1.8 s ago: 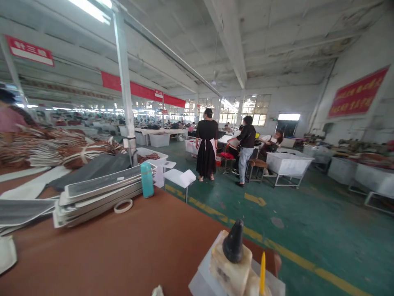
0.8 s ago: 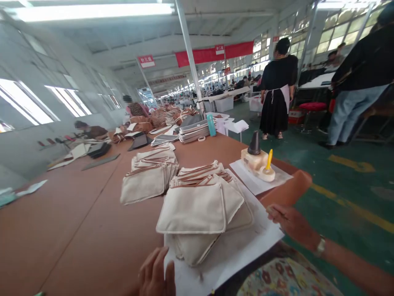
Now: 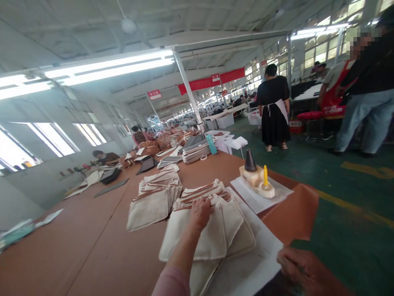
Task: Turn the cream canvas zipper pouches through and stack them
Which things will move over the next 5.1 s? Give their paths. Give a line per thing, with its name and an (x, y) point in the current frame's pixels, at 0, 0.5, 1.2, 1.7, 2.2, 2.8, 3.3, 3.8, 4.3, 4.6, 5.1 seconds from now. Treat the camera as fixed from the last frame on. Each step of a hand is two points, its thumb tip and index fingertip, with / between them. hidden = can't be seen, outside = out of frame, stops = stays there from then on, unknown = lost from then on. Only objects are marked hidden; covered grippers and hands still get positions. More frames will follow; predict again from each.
cream canvas zipper pouch: (197, 234) (207, 280) (211, 284) (225, 266) (226, 262) (228, 266) (227, 272) (231, 269) (232, 271) (233, 270) (233, 263)
left hand: (215, 208)/(213, 204) (209, 252)/(208, 254) (190, 266)/(192, 272) (208, 234)/(204, 243) (209, 226)/(206, 233) (204, 229)/(205, 234) (206, 225)/(203, 240) (202, 235)/(203, 240) (204, 236)/(209, 235) (209, 227)/(210, 235) (206, 229)/(204, 237)
right hand: (280, 260)/(287, 277) (225, 242)/(212, 223) (195, 259)/(201, 261) (204, 226)/(210, 231) (209, 224)/(211, 226) (213, 222)/(209, 225) (213, 228)/(209, 227) (207, 224)/(213, 230) (217, 227)/(213, 227) (217, 227)/(214, 228) (207, 222)/(217, 226)

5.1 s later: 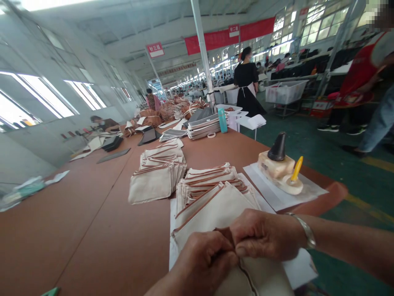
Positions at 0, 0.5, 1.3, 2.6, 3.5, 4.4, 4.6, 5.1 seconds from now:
cream canvas zipper pouch: (251, 275) (207, 278) (232, 274) (231, 256) (235, 251) (238, 255) (238, 260) (242, 257)
left hand: (234, 261)/(229, 267) (215, 258)/(198, 272) (215, 266)/(216, 274) (210, 222)/(214, 230) (224, 222)/(220, 237) (234, 241)/(232, 247) (232, 244)/(234, 249) (241, 246)/(232, 254)
right hand: (241, 256)/(252, 256) (224, 245)/(204, 212) (241, 245)/(225, 235) (238, 241)/(234, 248) (237, 235)/(242, 238) (245, 237)/(237, 237) (246, 245)/(239, 251) (244, 224)/(244, 235)

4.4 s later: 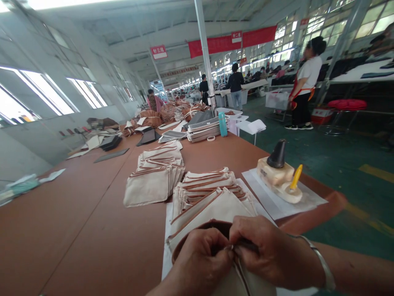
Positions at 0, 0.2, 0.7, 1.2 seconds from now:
cream canvas zipper pouch: (234, 271) (234, 277) (238, 275) (238, 283)
left hand: (230, 255)/(228, 262) (229, 259)/(231, 264) (238, 263)/(228, 270) (237, 268)/(227, 276)
right hand: (242, 251)/(234, 252) (243, 261)/(236, 267) (241, 238)/(241, 250) (242, 271)/(248, 269)

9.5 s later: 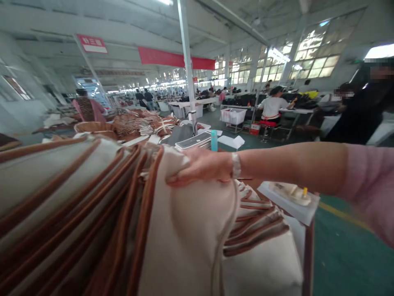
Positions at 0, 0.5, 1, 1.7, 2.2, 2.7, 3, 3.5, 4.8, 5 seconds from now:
stack of cream canvas pouches: (123, 220) (205, 210) (239, 205) (261, 235) stops
cream canvas zipper pouch: hidden hidden hidden (302, 232) outside hidden hidden outside outside outside

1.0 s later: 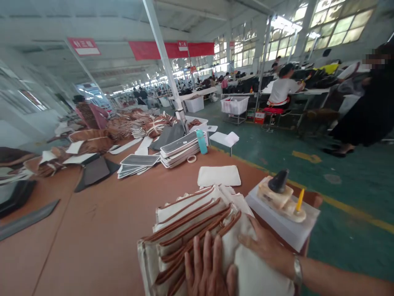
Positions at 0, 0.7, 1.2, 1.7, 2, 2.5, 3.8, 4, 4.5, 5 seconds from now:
stack of cream canvas pouches: (206, 238) (226, 284) stops
left hand: (231, 265)/(219, 240) (258, 294)/(242, 280) unknown
right hand: (243, 239)/(242, 214) outside/(309, 263) outside outside outside unknown

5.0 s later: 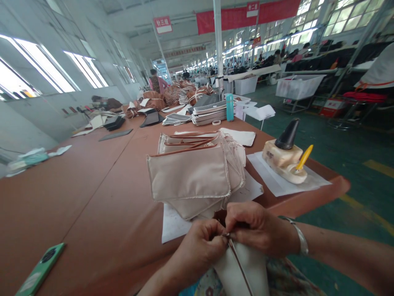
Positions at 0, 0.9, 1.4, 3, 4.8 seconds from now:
cream canvas zipper pouch: (239, 267) (255, 271) (255, 275) (261, 285) outside
left hand: (227, 242)/(225, 247) (239, 251)/(237, 258) (242, 248)/(235, 252) (235, 241)/(238, 261) outside
right hand: (234, 237)/(231, 239) (250, 245)/(250, 249) (247, 249)/(248, 247) (256, 257)/(252, 261) (267, 272)/(269, 260)

